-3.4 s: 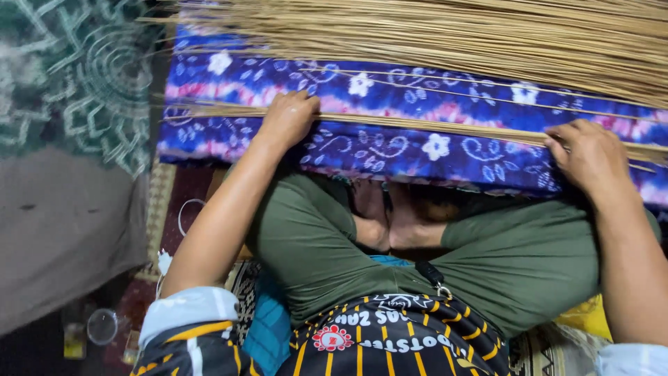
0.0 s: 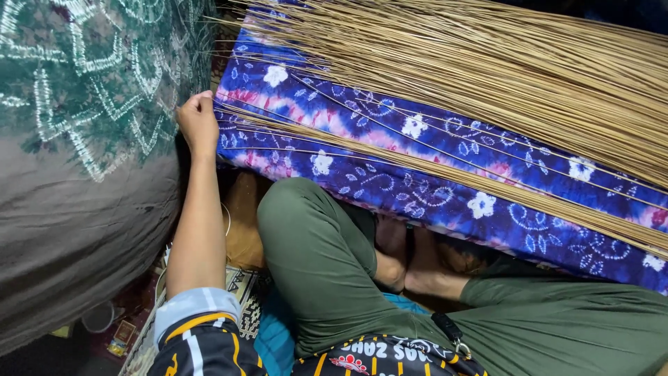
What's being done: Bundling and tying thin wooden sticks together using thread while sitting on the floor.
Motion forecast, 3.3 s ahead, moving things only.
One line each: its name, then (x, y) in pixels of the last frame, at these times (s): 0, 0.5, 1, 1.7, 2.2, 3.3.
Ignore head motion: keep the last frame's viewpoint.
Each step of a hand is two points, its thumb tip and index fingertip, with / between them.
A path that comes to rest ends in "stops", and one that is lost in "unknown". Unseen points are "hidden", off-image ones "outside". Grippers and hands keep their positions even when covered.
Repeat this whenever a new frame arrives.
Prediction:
single thin wooden stick: (438, 150) (438, 150) (466, 158) hidden hidden hidden
left hand: (207, 97)/(212, 91) (210, 93)/(208, 85) (347, 104)/(359, 92) (370, 153)/(364, 143) (365, 154)/(370, 144) (357, 148)/(363, 146)

